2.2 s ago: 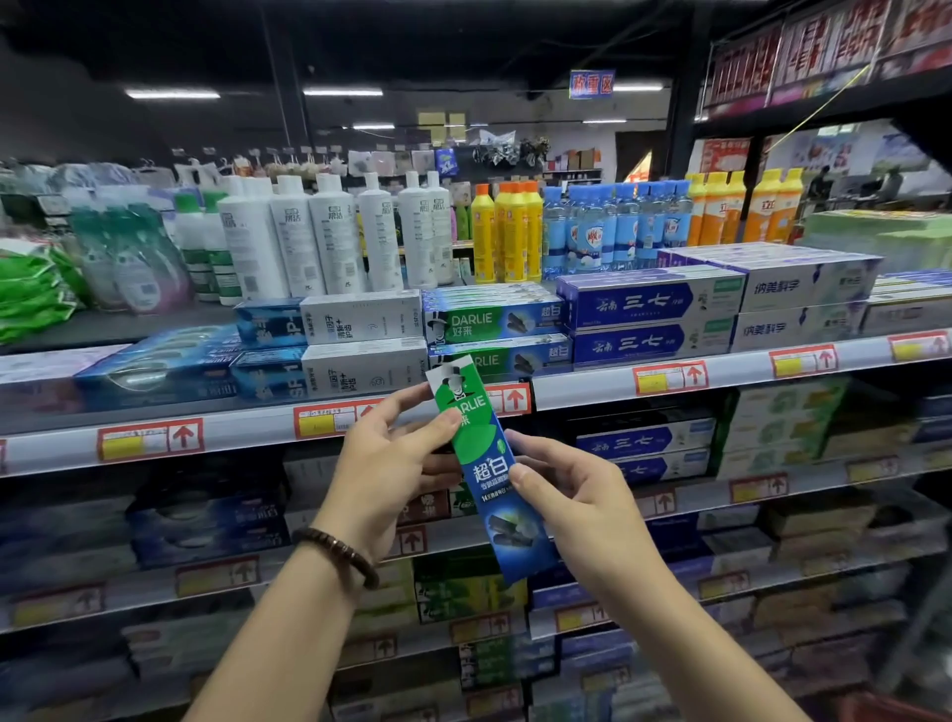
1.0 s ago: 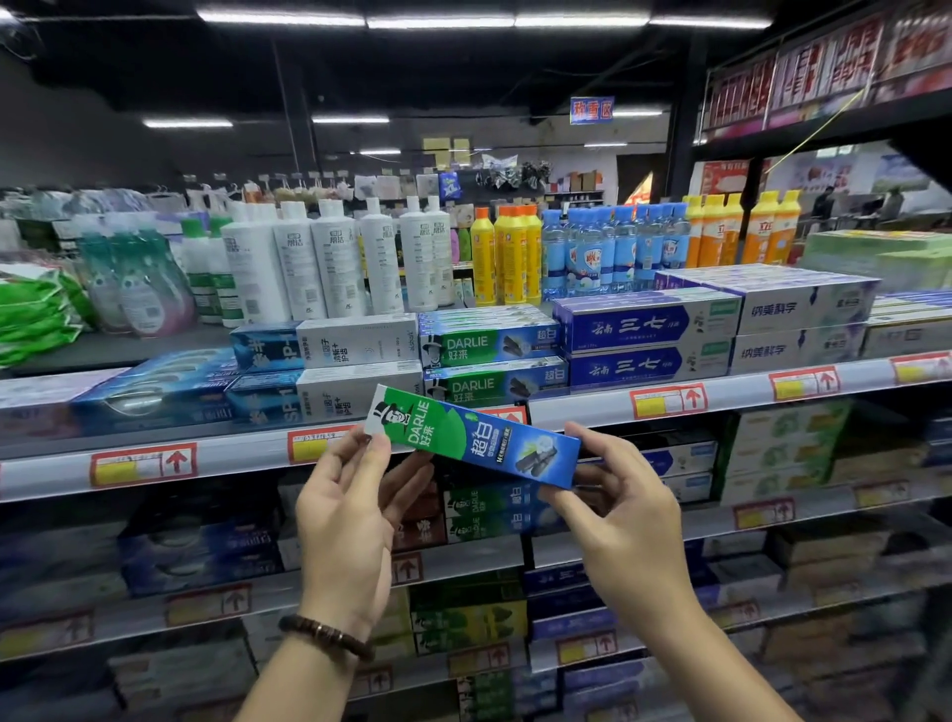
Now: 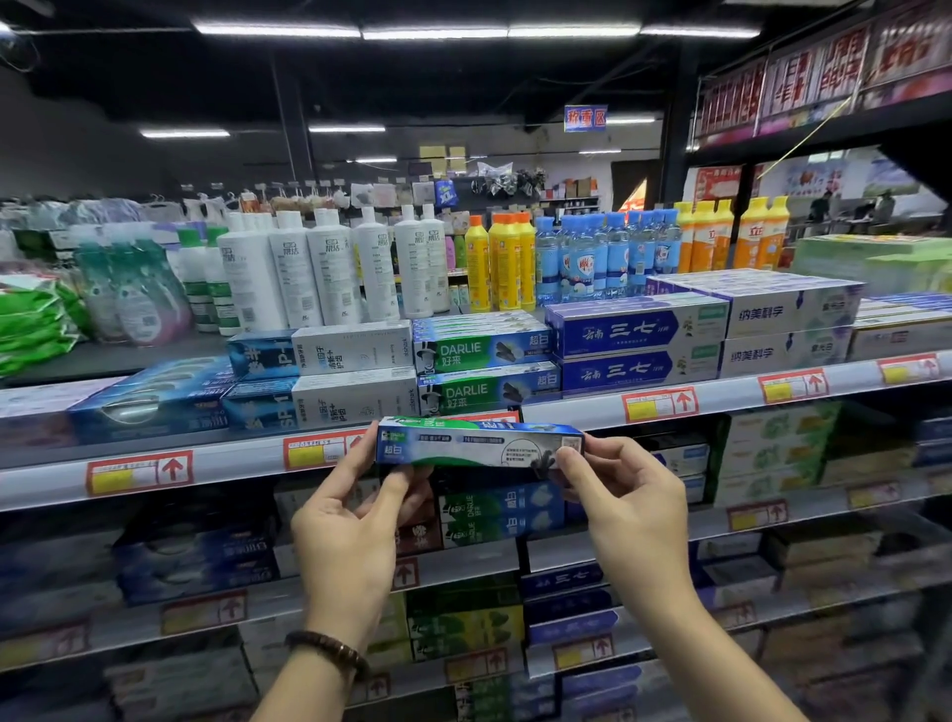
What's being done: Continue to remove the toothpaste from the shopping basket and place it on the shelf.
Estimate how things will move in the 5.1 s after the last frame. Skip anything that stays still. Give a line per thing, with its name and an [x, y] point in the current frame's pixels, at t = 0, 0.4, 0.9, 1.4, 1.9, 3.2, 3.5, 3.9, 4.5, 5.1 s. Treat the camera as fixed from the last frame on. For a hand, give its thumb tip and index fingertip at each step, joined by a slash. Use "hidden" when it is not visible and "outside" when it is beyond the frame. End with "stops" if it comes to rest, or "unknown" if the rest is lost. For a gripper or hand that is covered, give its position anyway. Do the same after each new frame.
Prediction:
green and blue Darlie toothpaste box: [479, 447] [475, 434] [483, 427] [481, 375] [485, 358] stops
left hand: [401, 476]/[377, 428] [381, 466]/[374, 425] [395, 430]/[385, 421] [401, 406]/[397, 384] [413, 376]/[400, 355] [424, 376]/[417, 375] [424, 374]/[416, 371] [425, 376]/[412, 369] [416, 384]/[406, 387] [391, 471]/[380, 493]
right hand: [570, 461]/[573, 456] [566, 466]/[578, 423] [578, 441]/[584, 420] [569, 383]/[566, 375] [559, 364]/[558, 356] [561, 357]/[568, 370] [557, 357]/[565, 368] [556, 356]/[565, 369] [556, 380]/[566, 392] [506, 464]/[503, 476]

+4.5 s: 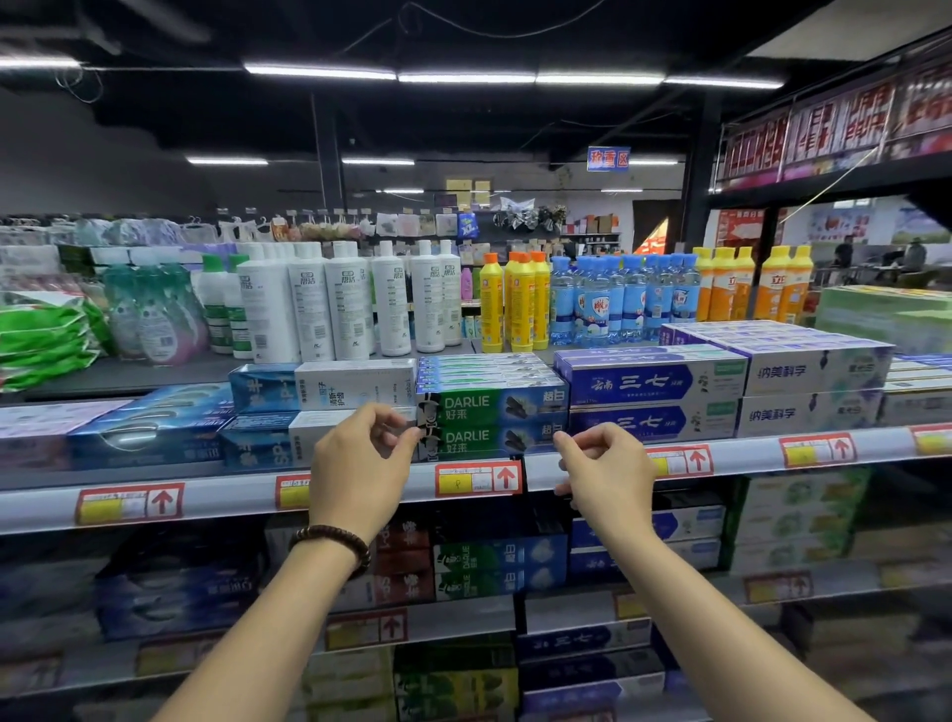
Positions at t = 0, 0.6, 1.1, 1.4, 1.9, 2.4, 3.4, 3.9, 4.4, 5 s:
left hand: [415, 429]/[404, 432] [381, 521]/[368, 544] [337, 652]/[324, 683] outside outside outside outside outside outside outside
right hand: [561, 432]/[571, 445] [503, 521]/[499, 534] [416, 665]/[415, 675] outside outside outside outside outside outside outside

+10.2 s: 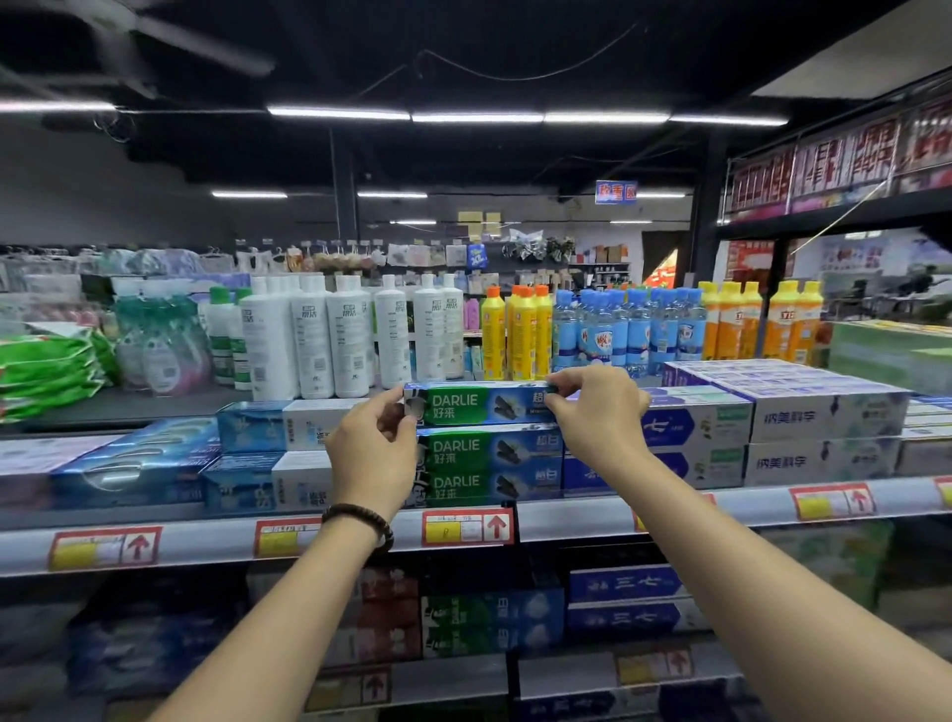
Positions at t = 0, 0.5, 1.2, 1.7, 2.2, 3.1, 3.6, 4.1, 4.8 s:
left hand: [408, 413]/[402, 386] [415, 417]/[401, 390] [362, 489]/[357, 472] [319, 552]/[310, 541] [286, 642]/[280, 626] outside outside outside outside
right hand: [551, 386]/[548, 377] [550, 388]/[550, 373] [528, 457]/[524, 457] [471, 538]/[462, 540] [403, 650]/[392, 647] outside outside outside outside

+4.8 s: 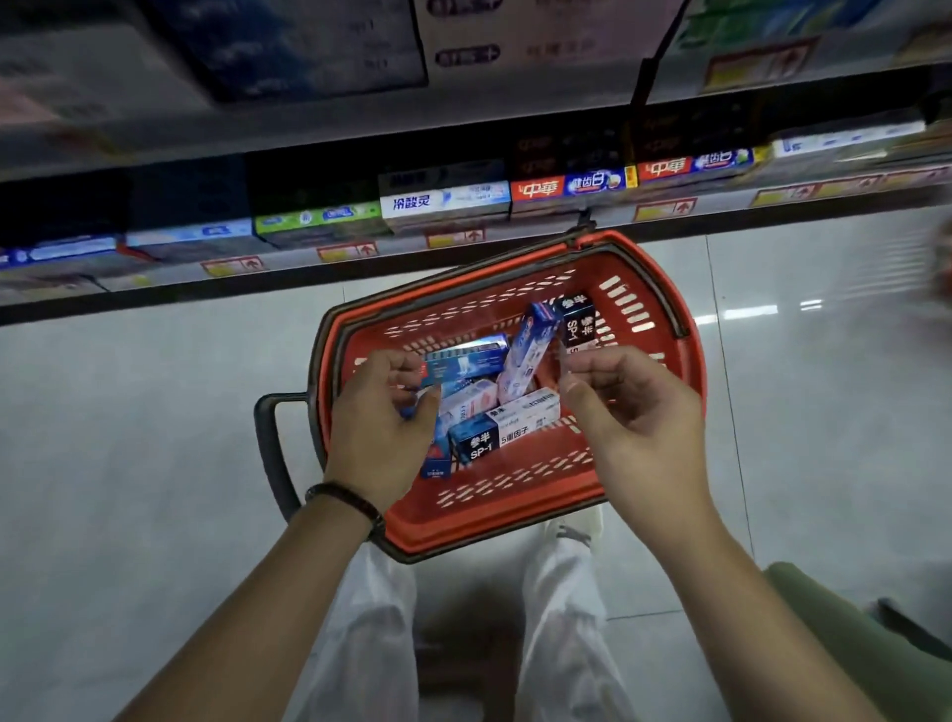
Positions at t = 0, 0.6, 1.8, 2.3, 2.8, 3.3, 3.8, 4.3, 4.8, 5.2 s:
blue and pink Crest toothpaste box: [458, 405] [454, 408] [446, 407] [458, 378] [468, 289] hidden hidden hidden hidden hidden
left hand: [435, 388]/[418, 366] [432, 412]/[422, 399] [432, 426]/[411, 397] [425, 379]/[409, 358] [344, 263]/[348, 267] unknown
right hand: [568, 377]/[571, 369] [530, 393]/[529, 384] [558, 400]/[552, 393] [585, 384]/[580, 378] [695, 310]/[692, 292] outside unknown

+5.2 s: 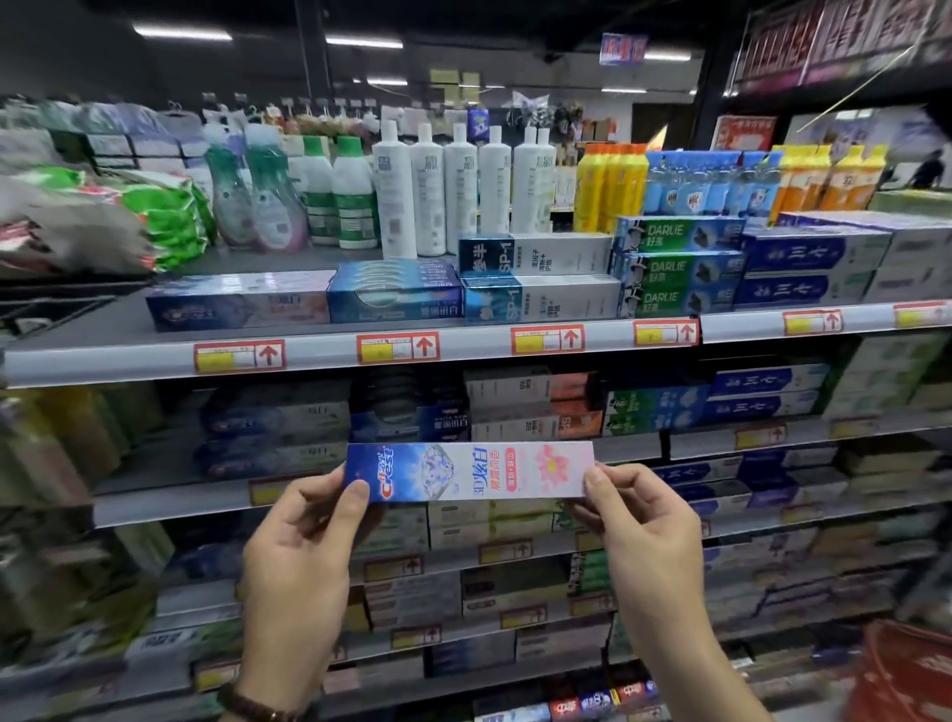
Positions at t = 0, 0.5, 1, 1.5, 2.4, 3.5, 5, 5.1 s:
blue and pink Crest toothpaste box: [469, 470] [439, 448] [354, 429] [197, 419] [178, 358] [188, 343] [207, 295] [210, 295]
left hand: [357, 491]/[358, 480] [328, 490]/[315, 470] [236, 478]/[218, 449] [92, 472]/[57, 437] [70, 402]/[42, 371] [92, 386]/[75, 350] [108, 316]/[99, 298] [115, 316]/[107, 295]
right hand: [596, 475]/[584, 486] [556, 449]/[550, 443] [478, 434]/[473, 424] [326, 434]/[315, 424] [288, 385]/[291, 356] [294, 363]/[295, 331] [309, 309]/[303, 296] [315, 313]/[301, 296]

